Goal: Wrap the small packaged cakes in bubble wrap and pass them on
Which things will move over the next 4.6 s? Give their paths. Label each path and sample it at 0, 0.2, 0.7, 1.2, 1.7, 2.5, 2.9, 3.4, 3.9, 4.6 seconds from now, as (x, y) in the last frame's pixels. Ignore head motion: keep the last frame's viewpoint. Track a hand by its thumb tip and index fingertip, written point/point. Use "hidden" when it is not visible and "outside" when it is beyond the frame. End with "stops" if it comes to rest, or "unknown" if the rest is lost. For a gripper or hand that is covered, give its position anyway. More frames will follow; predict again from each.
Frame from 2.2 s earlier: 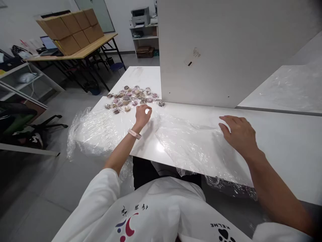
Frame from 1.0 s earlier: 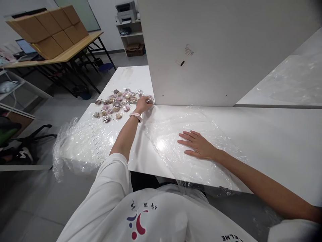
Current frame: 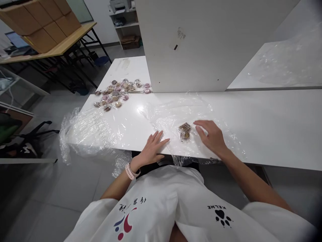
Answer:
bubble wrap sheet: (186, 126) (186, 127) (196, 129) (197, 127) (191, 136) (185, 134) (184, 133) (185, 128) (173, 126) (194, 138)
brown packaged cakes: (185, 131) (185, 131) (185, 131) (197, 136) (186, 143) (185, 139) (185, 134) (184, 126) (169, 124) (193, 138)
left hand: (165, 156)/(170, 139) (154, 153)/(159, 138) (166, 125)/(168, 126) (192, 148)/(197, 132) (176, 138)/(174, 143) (180, 138)/(180, 135) (174, 133)/(182, 127) (180, 124)/(185, 122) (169, 125)/(171, 126) (169, 141)/(170, 135)
right hand: (194, 130)/(190, 125) (177, 164)/(169, 156) (215, 149)/(214, 146) (228, 138)/(231, 129) (195, 147)/(192, 144) (193, 143)/(189, 137) (191, 134)/(192, 131) (187, 135)/(190, 133) (177, 134)/(172, 137) (193, 135)/(193, 132)

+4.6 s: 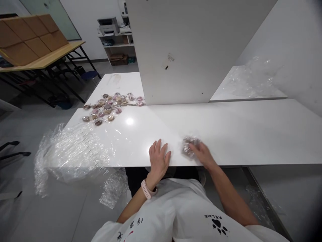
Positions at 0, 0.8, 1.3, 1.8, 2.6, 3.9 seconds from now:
bubble wrap sheet: (190, 147) (214, 99) stops
brown packaged cakes: (190, 146) (214, 99) stops
bubble wrap sheet: hidden hidden hidden (255, 78) (248, 116) (192, 143)
pile of bubble wrap sheets: (252, 81) (252, 81) (252, 81) (265, 72) (268, 99) (268, 133)
left hand: (168, 152)/(168, 145) (164, 152)/(166, 140) (164, 151)/(166, 139) (165, 152)/(167, 139) (166, 151)/(165, 141) (179, 141)/(179, 148)
right hand: (190, 143)/(189, 140) (223, 93)/(226, 91) (239, 97)/(241, 95) (234, 102)/(237, 99) (225, 132)/(221, 128) (187, 122)/(189, 121)

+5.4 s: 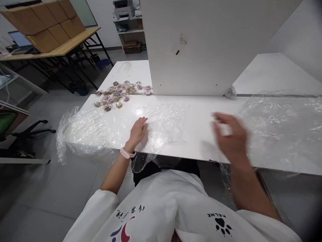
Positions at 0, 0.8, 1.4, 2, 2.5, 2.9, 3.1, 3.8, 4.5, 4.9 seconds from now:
bubble wrap sheet: (161, 128) (155, 132) (155, 132) (155, 132) (155, 132) (155, 132) (155, 132) (171, 125) (172, 129) (171, 131)
pink and yellow packaged cakes: hidden hidden hidden (134, 98) (136, 103) (167, 135) (168, 135) (168, 135) (172, 136) (172, 137)
left hand: (146, 124)/(147, 119) (153, 130)/(148, 118) (130, 106)/(123, 100) (142, 102)/(141, 100) (141, 106)/(141, 100) (176, 143)/(177, 129) (146, 145)/(139, 135) (151, 125)/(155, 126) (167, 134)/(162, 133) (165, 140)/(169, 134)
right hand: (215, 127)/(215, 115) (197, 132)/(200, 125) (170, 122)/(169, 116) (171, 122)/(170, 117) (172, 122)/(170, 117) (178, 119)/(176, 114) (178, 132)/(176, 126) (175, 133)/(178, 134) (175, 134)/(174, 133) (176, 142)/(173, 134)

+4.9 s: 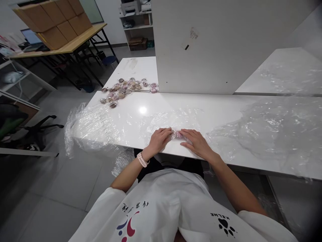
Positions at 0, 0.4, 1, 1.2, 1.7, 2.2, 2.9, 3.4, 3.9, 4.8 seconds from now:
bubble wrap sheet: (176, 129) (176, 131) (173, 131) (183, 130) (181, 131) (167, 132) (172, 132) (276, 79) (244, 86) (244, 86)
pink and yellow packaged cakes: (177, 135) (175, 133) (173, 132) (180, 133) (182, 131) (167, 134) (171, 132) (273, 80) (244, 87) (244, 87)
left hand: (170, 138)/(174, 133) (167, 124)/(168, 123) (155, 129)/(156, 131) (177, 132)/(178, 125) (177, 137)/(183, 132) (161, 132)/(159, 127) (174, 133)/(177, 132) (166, 140)/(166, 130) (124, 94)/(110, 87) (157, 102)/(153, 100)
right hand: (181, 141)/(178, 133) (185, 127)/(184, 123) (176, 142)/(172, 133) (179, 144)/(175, 138) (187, 133)/(183, 127) (173, 137)/(168, 132) (176, 135)/(176, 126) (278, 70)/(272, 66) (243, 87)/(263, 79) (207, 112)/(203, 104)

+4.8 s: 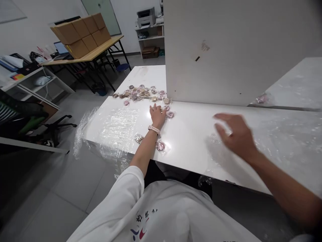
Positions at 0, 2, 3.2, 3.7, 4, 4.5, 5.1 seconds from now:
bubble wrap sheet: (234, 151) (173, 146) (192, 150) (215, 149) (216, 150) (209, 148) (215, 146)
yellow and pink packaged cakes: (160, 145) (170, 150) hidden (201, 156) (201, 154) (203, 153) (204, 148)
pink packaged cake: (171, 115) (193, 120) stops
left hand: (164, 110)/(161, 107) (170, 145)/(173, 134) unknown
right hand: (217, 126)/(213, 117) (149, 213)/(143, 207) (248, 141)/(251, 135) (248, 106)/(251, 100) (217, 140)/(220, 122) (224, 183)/(217, 176) (224, 156)/(219, 153)

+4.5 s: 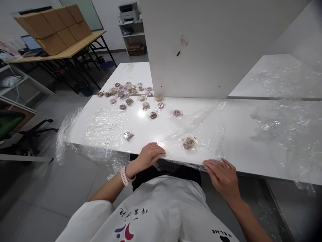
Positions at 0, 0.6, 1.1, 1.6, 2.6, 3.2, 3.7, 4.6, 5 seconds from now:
bubble wrap sheet: (194, 138) (199, 135) (197, 130) (194, 134) (187, 140) (189, 142) (200, 139) (185, 135) (175, 126)
yellow and pink packaged cakes: (189, 143) (190, 138) (190, 135) (184, 141) (182, 147) (188, 146) (185, 138) (180, 132) (164, 125)
left hand: (163, 154)/(167, 154) (184, 152)/(192, 142) (187, 139)/(187, 135) (181, 130)/(181, 130) (179, 145)/(177, 142) (179, 148)/(183, 145) (183, 137)/(181, 139) (176, 129)/(180, 127) (174, 131)/(171, 129)
right hand: (208, 167)/(202, 161) (206, 143)/(202, 141) (215, 128)/(214, 127) (191, 146)/(188, 141) (184, 151)/(184, 146) (195, 151)/(193, 147) unknown

